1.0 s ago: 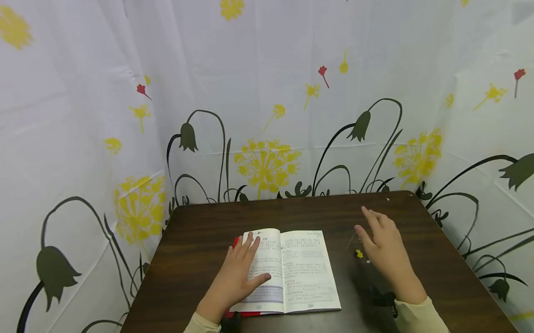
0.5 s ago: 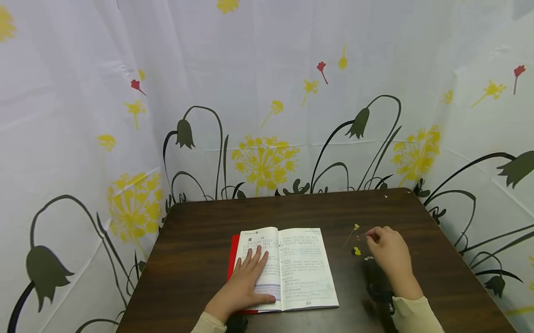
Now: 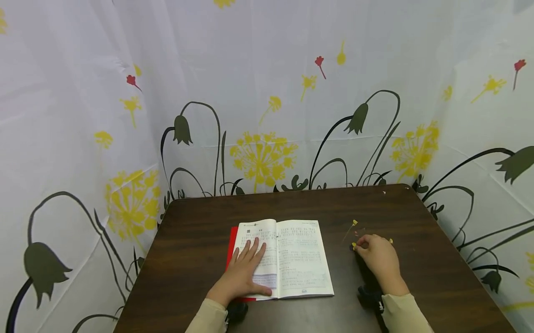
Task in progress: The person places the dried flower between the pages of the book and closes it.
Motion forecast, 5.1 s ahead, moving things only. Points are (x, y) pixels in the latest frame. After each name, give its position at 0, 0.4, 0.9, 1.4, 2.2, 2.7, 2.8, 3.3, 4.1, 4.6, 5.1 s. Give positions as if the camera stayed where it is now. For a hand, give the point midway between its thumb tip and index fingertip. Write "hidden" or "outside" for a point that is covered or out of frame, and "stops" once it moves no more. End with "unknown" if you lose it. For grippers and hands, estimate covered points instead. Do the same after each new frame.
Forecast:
yellow and dark purple dried pansy: (354, 246) (353, 245) (354, 244) (345, 236) (283, 241) (281, 244) stops
open book with red cover: (279, 259) (279, 259) (279, 259) (279, 259) (279, 259) (279, 259) (279, 259) (279, 259) (279, 259) (274, 249) (273, 250)
right hand: (345, 246) (345, 247) (344, 247) (335, 239) (274, 244) (276, 241) (277, 241) (289, 253) (303, 264) (299, 264) (306, 245)

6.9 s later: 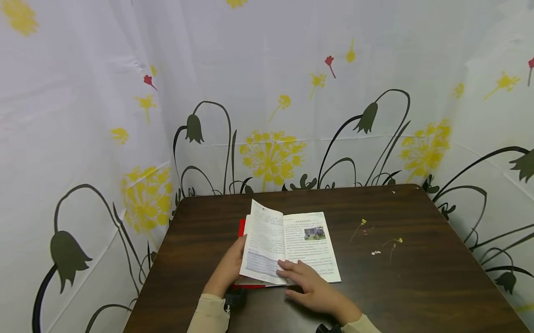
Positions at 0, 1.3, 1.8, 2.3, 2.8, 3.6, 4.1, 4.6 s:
long-stemmed yellow dried flower: (360, 228) (360, 228) (360, 228) (360, 228) (359, 226) (358, 224) (351, 224) (342, 224)
right hand: (271, 281) (274, 280) (276, 272) (318, 231) (349, 222) (343, 237) (345, 238) (345, 241)

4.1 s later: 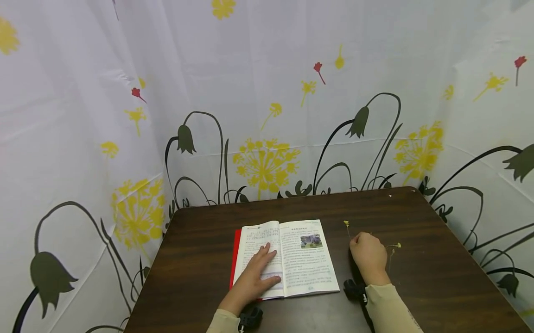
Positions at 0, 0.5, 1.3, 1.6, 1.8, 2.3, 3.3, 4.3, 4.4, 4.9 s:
long-stemmed yellow dried flower: (348, 229) (338, 230) (339, 223) (329, 216) (322, 215) (291, 235) (288, 249) stops
right hand: (343, 244) (343, 248) (336, 240) (325, 234) (315, 236) (285, 254) (282, 256) (309, 273) stops

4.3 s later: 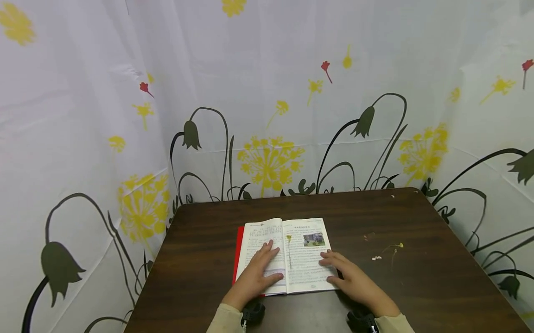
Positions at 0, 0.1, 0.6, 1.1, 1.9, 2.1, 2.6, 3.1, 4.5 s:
right hand: (311, 270) (312, 270) (312, 272) (309, 270) (312, 249) (315, 246) (321, 239) (316, 240) (284, 285)

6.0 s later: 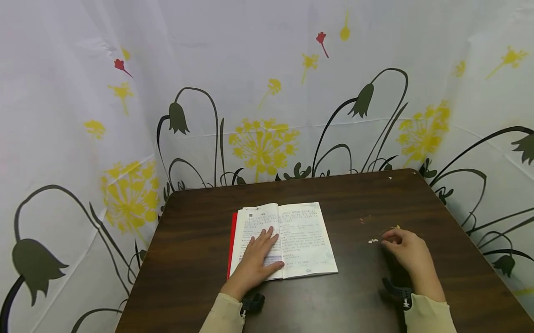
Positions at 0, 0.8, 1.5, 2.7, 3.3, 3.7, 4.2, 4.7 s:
small pale pink dried flower: (373, 240) (370, 241) (370, 241) (372, 237) (315, 228) (297, 230) (281, 235) (281, 235)
right hand: (369, 239) (362, 240) (363, 237) (363, 236) (305, 228) (288, 231) (300, 243) (305, 258)

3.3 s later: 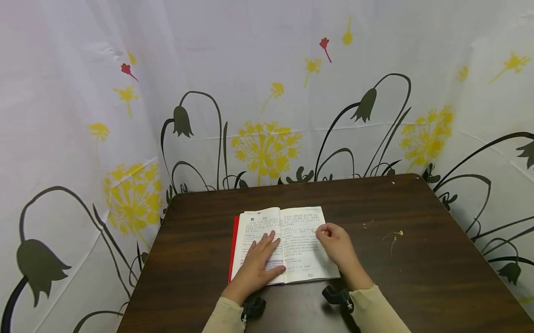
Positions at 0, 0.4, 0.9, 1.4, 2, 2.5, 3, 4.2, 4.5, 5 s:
small pale pink dried flower: (317, 231) (299, 233) (283, 239) (283, 239) hidden hidden hidden hidden hidden hidden
right hand: (307, 232) (290, 234) (302, 246) (307, 262) (304, 260) (306, 250) (306, 256) (307, 237) (303, 239) (276, 265)

